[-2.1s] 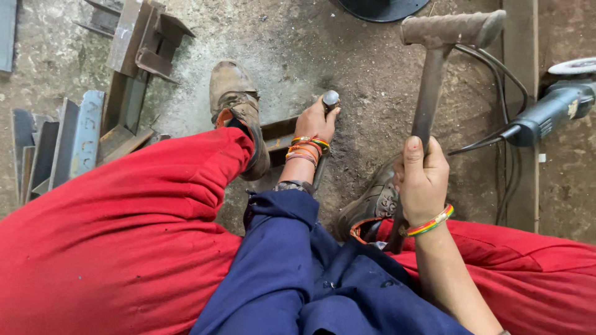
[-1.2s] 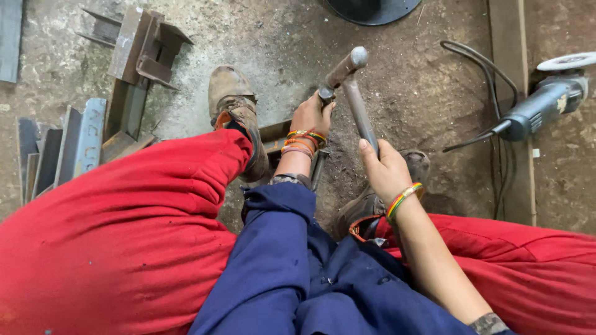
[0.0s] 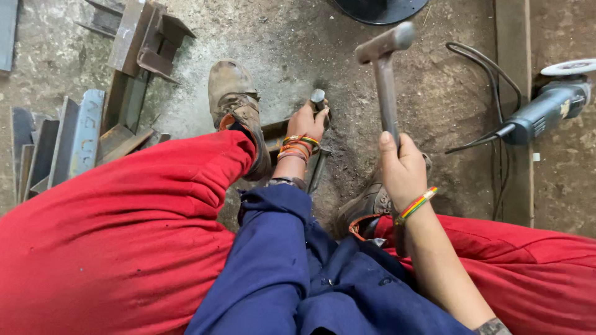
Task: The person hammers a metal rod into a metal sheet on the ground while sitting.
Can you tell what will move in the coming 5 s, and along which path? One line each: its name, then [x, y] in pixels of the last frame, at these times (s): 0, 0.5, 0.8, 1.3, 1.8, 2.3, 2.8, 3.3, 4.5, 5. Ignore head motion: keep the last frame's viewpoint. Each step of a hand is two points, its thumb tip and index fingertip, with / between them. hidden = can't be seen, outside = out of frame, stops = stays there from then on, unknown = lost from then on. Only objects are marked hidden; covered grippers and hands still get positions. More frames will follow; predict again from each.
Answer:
steel hammer: [387, 100] [404, 97] [408, 95] [408, 95] [403, 93] [383, 99] [378, 103] [406, 89] [404, 90] [390, 92]
left hand: [326, 109]/[321, 102] [331, 109]/[322, 97] [326, 103]/[322, 92] [324, 103]/[322, 93] [328, 104]/[325, 94] [331, 105]/[324, 94] [330, 112]/[322, 98] [328, 104]/[325, 92] stops
right hand: [385, 136]/[384, 152] [398, 133]/[392, 147] [401, 132]/[396, 149] [401, 132]/[395, 148] [393, 139]/[393, 153] [379, 142]/[384, 149] [376, 141]/[381, 154] [395, 139]/[393, 153] [390, 142]/[391, 154] [383, 141]/[385, 149]

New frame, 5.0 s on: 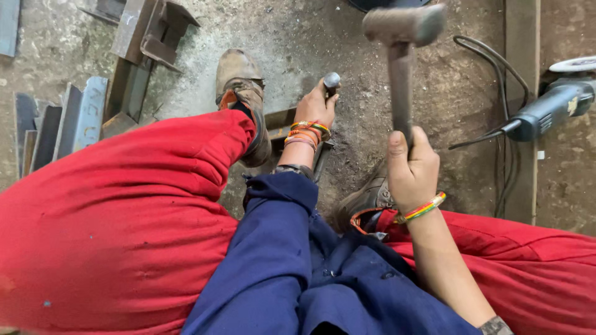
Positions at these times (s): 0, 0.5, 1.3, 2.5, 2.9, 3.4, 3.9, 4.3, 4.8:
steel hammer: [400, 86] [387, 93] [417, 84] [412, 94] [420, 79] [399, 81] [382, 91] [366, 108] [365, 105]
right hand: [392, 136]/[392, 145] [384, 139]/[389, 148] [406, 132]/[402, 145] [383, 142]/[390, 149] [401, 141]/[398, 148] [393, 136]/[391, 148] [385, 139]/[385, 151] [374, 142]/[380, 156] [373, 138]/[379, 148]

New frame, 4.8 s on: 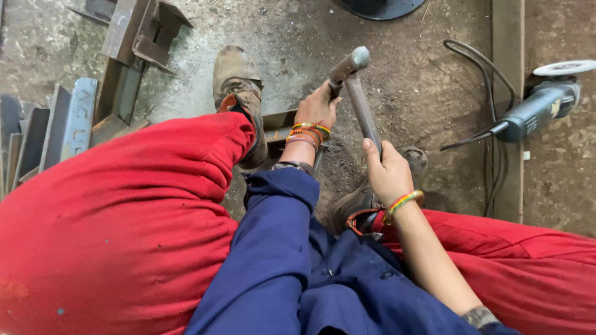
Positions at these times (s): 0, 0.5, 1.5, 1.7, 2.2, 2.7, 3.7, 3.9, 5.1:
steel hammer: [362, 107] [360, 112] [406, 98] [408, 97] [419, 98] [353, 113] stops
short steel rod (chisel): [333, 90] [327, 97] [318, 94] [310, 104] [311, 96] [320, 95] [318, 92] [314, 93] [318, 100]
left hand: [338, 98]/[333, 83] [334, 102]/[328, 90] [328, 102]/[324, 91] [322, 107]/[317, 98] [324, 104]/[319, 94] [329, 102]/[322, 90] [326, 103]/[316, 93] [325, 102]/[316, 92] [323, 112]/[313, 94]
right hand: [370, 140]/[375, 149] [366, 146]/[374, 158] [403, 135]/[394, 152] [405, 133]/[395, 150] [412, 131]/[402, 147] [365, 145]/[382, 158] [369, 147]/[381, 156] [370, 150]/[380, 162] [365, 147]/[374, 164]

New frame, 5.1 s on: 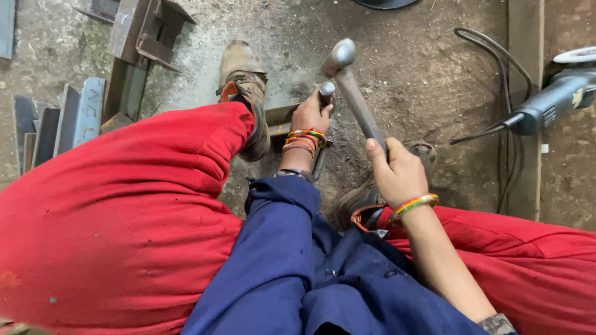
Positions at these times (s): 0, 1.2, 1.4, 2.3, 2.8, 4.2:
steel hammer: [359, 105] [398, 87] [382, 96] [431, 80] [425, 84] [374, 105]
short steel rod (chisel): [325, 95] [325, 90] [327, 89] [319, 80] [333, 87] [338, 88]
left hand: [330, 107]/[320, 89] [329, 102]/[323, 88] [330, 101]/[321, 85] [331, 92]/[326, 80] [341, 95]/[335, 84] [342, 97]/[334, 85]
right hand: [372, 141]/[382, 159] [397, 141]/[395, 152] [384, 144]/[390, 151] [425, 128]/[412, 146] [421, 129]/[409, 148] [388, 140]/[399, 152]

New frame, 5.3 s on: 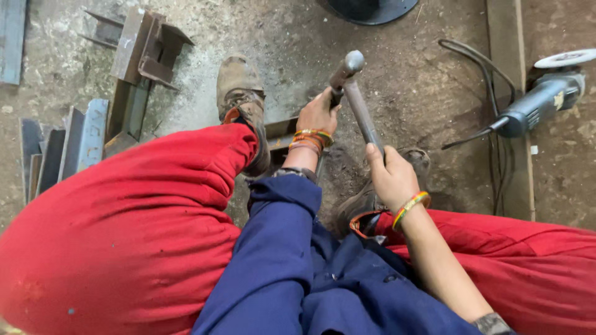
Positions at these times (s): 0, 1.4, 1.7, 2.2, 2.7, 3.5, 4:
steel hammer: [361, 112] [389, 97] [380, 103] [375, 110] [374, 112] [387, 102] [395, 104]
short steel rod (chisel): [335, 97] [330, 97] [333, 97] [332, 96] [333, 95] [331, 99] [321, 104]
left hand: [339, 106]/[332, 92] [334, 107]/[326, 95] [336, 108]/[328, 95] [336, 108]/[328, 97] [338, 107]/[329, 95] [333, 112]/[325, 99] [328, 113]/[319, 102]
right hand: [372, 145]/[381, 160] [386, 150]/[392, 163] [389, 145]/[390, 162] [386, 150]/[387, 165] [387, 150]/[389, 164] [387, 155]/[390, 167] [398, 144]/[391, 162]

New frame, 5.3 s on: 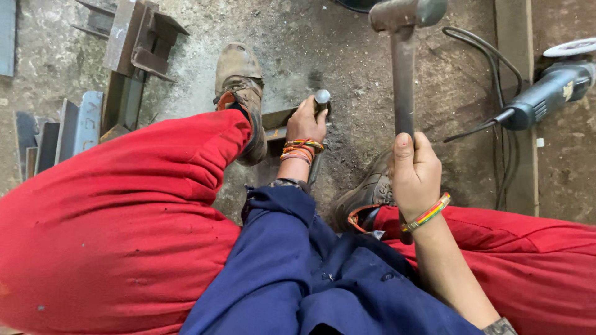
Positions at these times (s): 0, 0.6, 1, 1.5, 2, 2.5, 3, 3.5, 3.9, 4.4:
steel hammer: [403, 84] [407, 88] [406, 88] [367, 103] [366, 107] [390, 92] [395, 93] [393, 94] [391, 90] [386, 92]
short steel rod (chisel): [320, 102] [314, 86] [326, 88] [335, 86] [333, 87] [311, 87] [314, 90] [319, 87] stops
left hand: [325, 109]/[315, 95] [324, 94]/[315, 83] [335, 95]/[323, 83] [341, 95]/[331, 82] [338, 100]/[328, 88] [326, 88]/[312, 86] [328, 89]/[316, 87] [332, 88]/[324, 82] stops
right hand: [401, 137]/[395, 154] [406, 136]/[396, 152] [405, 136]/[397, 154] [381, 141]/[389, 152] [381, 145]/[391, 155] [394, 134]/[393, 145] [397, 133]/[392, 151] [394, 135]/[389, 152] [392, 139]/[390, 150] [388, 144]/[391, 153]

